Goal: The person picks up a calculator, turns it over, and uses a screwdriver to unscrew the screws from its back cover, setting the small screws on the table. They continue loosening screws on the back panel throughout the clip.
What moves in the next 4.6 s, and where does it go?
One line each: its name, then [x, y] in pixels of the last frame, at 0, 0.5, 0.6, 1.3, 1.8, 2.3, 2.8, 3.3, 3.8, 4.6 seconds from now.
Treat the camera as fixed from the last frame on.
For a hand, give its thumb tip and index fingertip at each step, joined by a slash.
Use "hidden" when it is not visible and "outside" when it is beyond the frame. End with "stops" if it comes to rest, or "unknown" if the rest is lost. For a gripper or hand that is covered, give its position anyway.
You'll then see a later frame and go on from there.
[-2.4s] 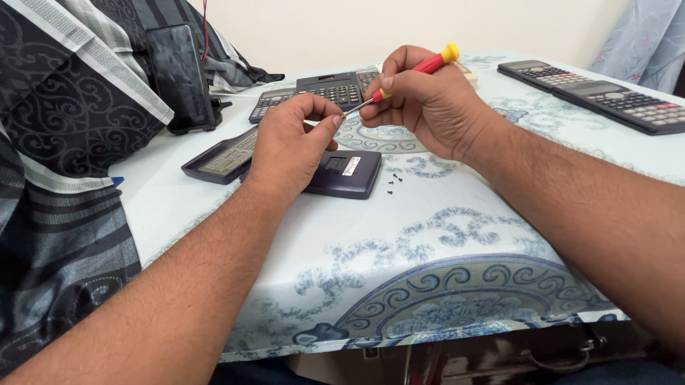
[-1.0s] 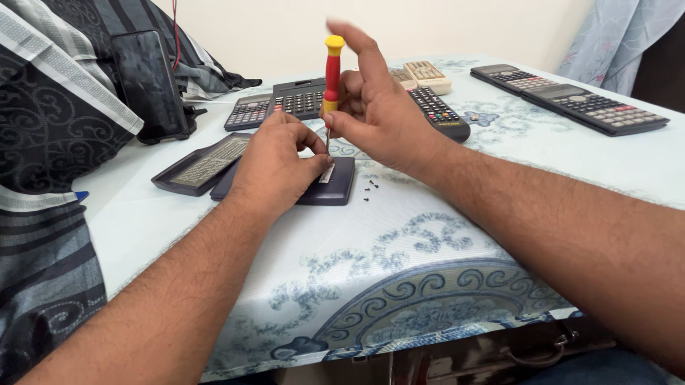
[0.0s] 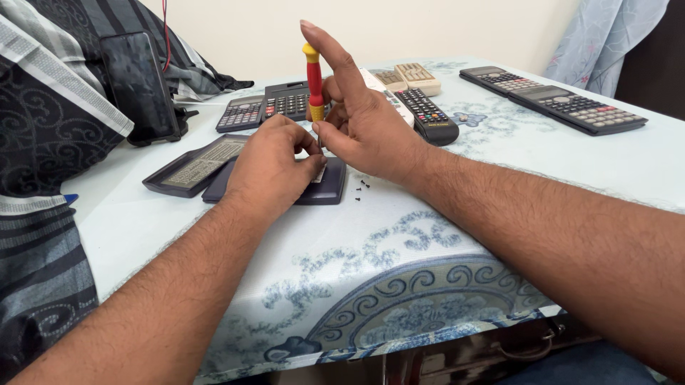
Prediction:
red and yellow screwdriver: [316, 96] [317, 96] [317, 96] [323, 94] [323, 92] [325, 92] [327, 87] [312, 100] [308, 108] [307, 109]
tiny black screw: hidden hidden hidden hidden hidden hidden [325, 154] [316, 175] [317, 181] [317, 181]
left hand: [322, 164]/[311, 156] [321, 161]/[311, 158] [322, 164]/[310, 159] [317, 164]/[309, 157] [319, 161]/[311, 161] [324, 159]/[320, 158] [320, 154]/[312, 150] [310, 174]/[308, 172] [308, 177]/[307, 175] [311, 180]/[311, 173]
right hand: [321, 122]/[320, 27] [324, 126]/[321, 27] [325, 128]/[322, 26] [326, 126]/[331, 24] [330, 125]/[330, 23] [329, 116]/[328, 22] [330, 98]/[345, 27] [311, 111]/[327, 36] [307, 120]/[319, 34] [308, 120]/[319, 46]

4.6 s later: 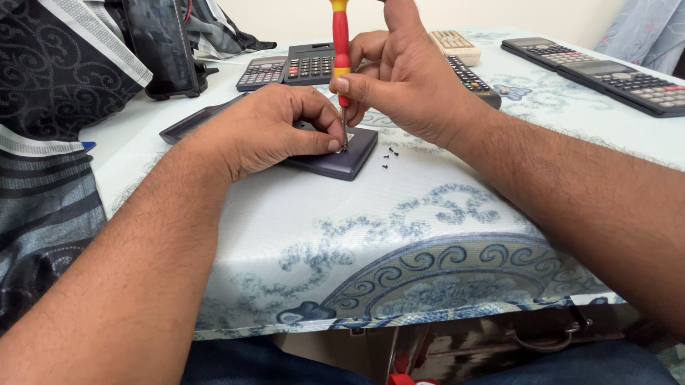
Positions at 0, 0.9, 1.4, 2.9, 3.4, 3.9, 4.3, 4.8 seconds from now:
red and yellow screwdriver: [341, 67] [345, 64] [346, 60] [351, 56] [360, 60] [361, 63] [361, 53] [351, 57]
dark blue calculator with white sticker: [314, 151] [315, 151] [315, 149] [319, 140] [319, 141] [320, 141] [323, 141] [317, 137]
tiny black screw: [346, 149] [346, 145] [351, 144] [354, 137] [359, 139] [362, 138] [361, 136] [355, 135]
left hand: [339, 147]/[339, 140] [330, 148]/[345, 139] [314, 151]/[348, 135] [357, 161]/[343, 114] [354, 165]/[344, 120] [350, 157]/[346, 121] stops
right hand: [341, 79]/outside [334, 77]/outside [334, 69]/outside [354, 53]/outside [359, 53]/outside [345, 65]/outside [353, 54]/outside [346, 64]/outside

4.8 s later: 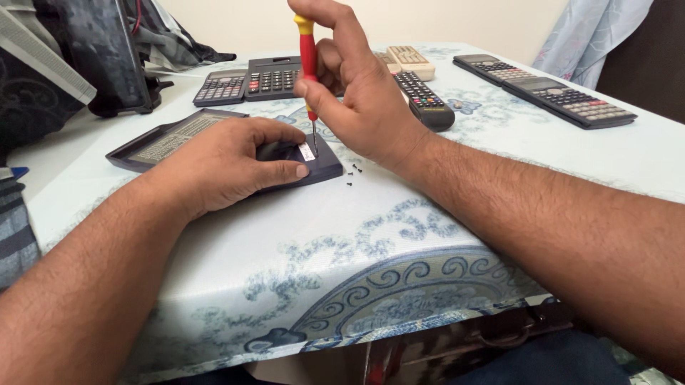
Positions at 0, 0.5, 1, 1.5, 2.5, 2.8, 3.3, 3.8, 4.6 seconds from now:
right hand: [305, 86]/[303, 11] [318, 89]/[310, 8] [323, 88]/[311, 22] [309, 92]/[309, 13] [293, 99]/[294, 9] [312, 96]/[301, 16] [309, 94]/[296, 15] [309, 97]/[290, 12] [287, 101]/[285, 13]

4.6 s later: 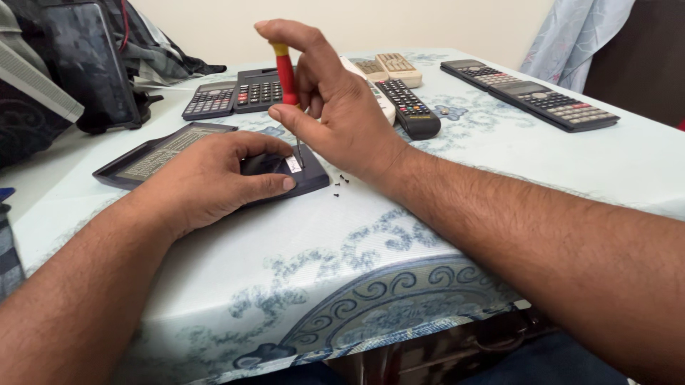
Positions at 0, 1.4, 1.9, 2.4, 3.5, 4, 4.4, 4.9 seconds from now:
red and yellow screwdriver: [290, 99] [292, 104] [304, 105] [344, 79] [344, 95] [332, 87] [336, 87] [343, 79]
dark blue calculator with white sticker: [264, 174] [251, 195] [245, 202] [251, 198] [268, 195] [283, 186] [288, 187] [281, 182]
left hand: [300, 185]/[289, 157] [271, 208]/[261, 166] [272, 211]/[261, 167] [262, 192]/[257, 160] [264, 220]/[262, 152] [251, 197]/[236, 162] [293, 156]/[228, 168] [292, 195]/[282, 146]
right hand: [272, 113]/[265, 28] [278, 122]/[264, 44] [290, 118]/[290, 43] [335, 76]/[350, 15] [337, 96]/[340, 36] [335, 86]/[342, 24] [339, 89]/[343, 22] [343, 78]/[354, 14]

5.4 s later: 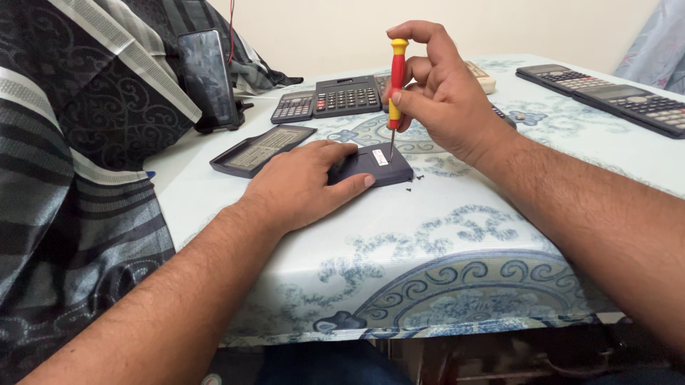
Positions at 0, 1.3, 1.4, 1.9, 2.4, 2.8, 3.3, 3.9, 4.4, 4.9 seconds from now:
red and yellow screwdriver: [396, 94] [383, 96] [393, 96] [438, 67] [435, 75] [432, 78] [421, 88] [413, 94] stops
dark blue calculator with white sticker: [353, 171] [353, 168] [353, 168] [332, 165] [332, 165] [332, 165] [332, 165] [333, 167] [345, 170] [343, 171]
left hand: [371, 181]/[351, 149] [369, 185]/[349, 149] [364, 185]/[345, 154] [377, 171]/[380, 161] [420, 174]/[408, 171] [411, 169]/[409, 171] [349, 116]/[343, 125] [298, 140]/[293, 146] [347, 156]/[347, 161] [334, 167]/[334, 175]
right hand: [394, 94]/[392, 33] [368, 105]/[378, 42] [374, 100]/[393, 39] [424, 59]/[453, 16] [421, 64]/[442, 18] [417, 69]/[440, 22] [410, 76]/[427, 34] [401, 83]/[412, 40] [399, 87]/[410, 40] [396, 90]/[407, 43]

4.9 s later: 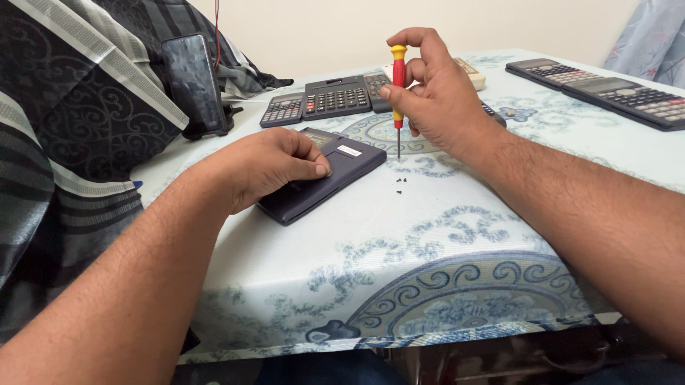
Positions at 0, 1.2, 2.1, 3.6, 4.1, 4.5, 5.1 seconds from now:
red and yellow screwdriver: [398, 98] [396, 98] [379, 85] stops
left hand: [324, 171]/[325, 178] [319, 159]/[332, 159] [298, 174]/[293, 176] [325, 175]/[324, 178] [329, 176]/[327, 180] [321, 177]/[325, 176] [329, 196]/[329, 174]
right hand: [384, 91]/[393, 44] [382, 92]/[390, 42] [372, 80]/[381, 35] stops

